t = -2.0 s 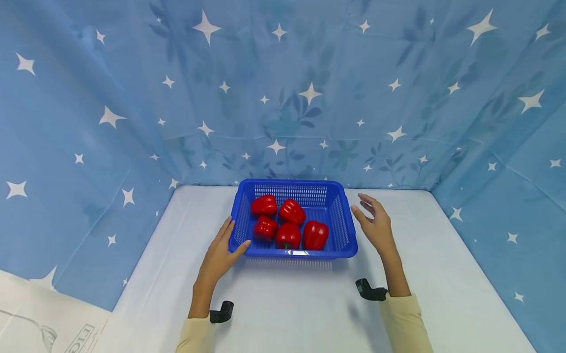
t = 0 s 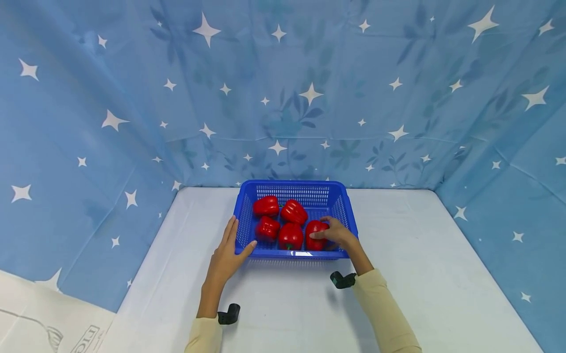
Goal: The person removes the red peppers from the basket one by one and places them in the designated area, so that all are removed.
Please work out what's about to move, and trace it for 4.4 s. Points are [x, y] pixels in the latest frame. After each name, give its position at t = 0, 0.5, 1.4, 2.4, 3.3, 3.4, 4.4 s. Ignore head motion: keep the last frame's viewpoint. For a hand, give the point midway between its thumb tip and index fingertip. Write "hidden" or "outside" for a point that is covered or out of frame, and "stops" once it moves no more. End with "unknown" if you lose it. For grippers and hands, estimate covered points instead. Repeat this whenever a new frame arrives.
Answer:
red bell pepper: [317, 236] [315, 236] [326, 221] [373, 204] [375, 212] stops
right hand: [321, 229] [321, 230] [331, 215] [381, 199] [383, 213] stops

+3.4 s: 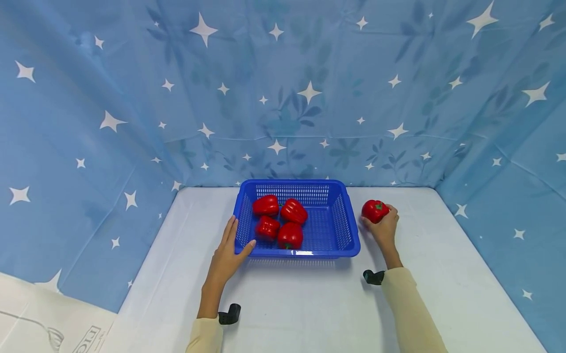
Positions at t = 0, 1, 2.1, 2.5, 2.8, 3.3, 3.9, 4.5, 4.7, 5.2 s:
right hand: [382, 212] [382, 212] [395, 213] [405, 202] [405, 185] [368, 174] [321, 185] [310, 204] [308, 207] [301, 208]

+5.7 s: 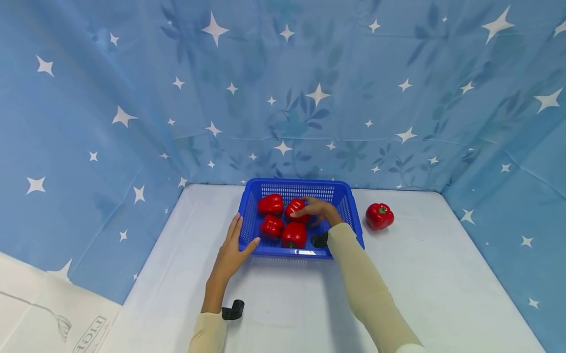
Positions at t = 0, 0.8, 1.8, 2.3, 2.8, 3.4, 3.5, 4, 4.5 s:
red bell pepper: [298, 211] [299, 211] [306, 210] [308, 210] [309, 204] [311, 202] [311, 202] [314, 204] [327, 190]
right hand: [301, 208] [301, 208] [305, 207] [308, 206] [312, 199] [313, 196] [313, 196] [318, 197] [332, 185]

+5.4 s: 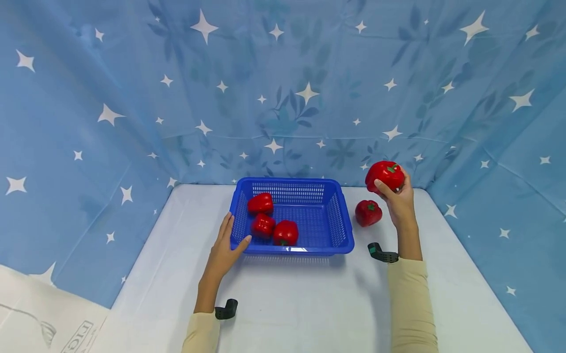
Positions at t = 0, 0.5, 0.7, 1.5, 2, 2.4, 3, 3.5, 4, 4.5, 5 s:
red bell pepper: [385, 176] [402, 190] [402, 199] [395, 213] stops
right hand: [393, 172] [411, 186] [412, 196] [403, 212] [400, 213] [402, 214] [403, 215] [419, 214] [404, 189] [345, 185] [313, 201]

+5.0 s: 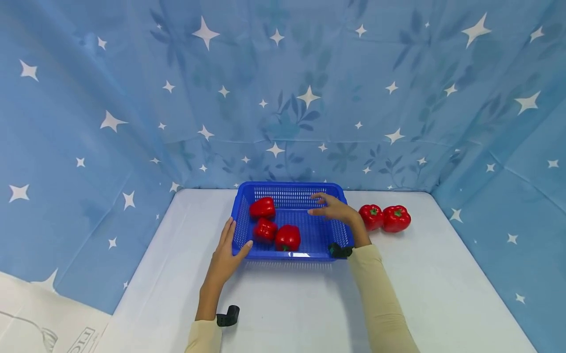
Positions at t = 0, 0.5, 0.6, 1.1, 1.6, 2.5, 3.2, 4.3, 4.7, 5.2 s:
red bell pepper: [287, 238] [287, 238] [287, 238] [287, 238] [287, 238] [287, 237] [293, 229] [305, 209] [317, 200] [326, 201]
right hand: [314, 205] [302, 218] [299, 220] [294, 223] [287, 231] [286, 238] [294, 227] [307, 206] [322, 197] [334, 198]

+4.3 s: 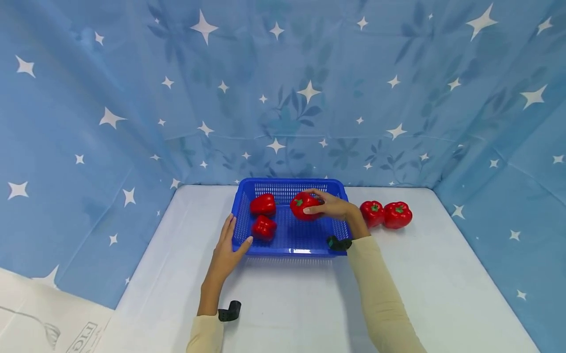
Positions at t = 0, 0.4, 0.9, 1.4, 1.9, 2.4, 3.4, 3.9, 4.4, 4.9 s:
red bell pepper: [305, 206] [317, 197] [327, 198] [357, 201] [384, 223] [384, 236] [381, 231] stops
right hand: [308, 203] [322, 194] [335, 195] [366, 198] [394, 222] [394, 235] [390, 232] [388, 233] [390, 235] [396, 237]

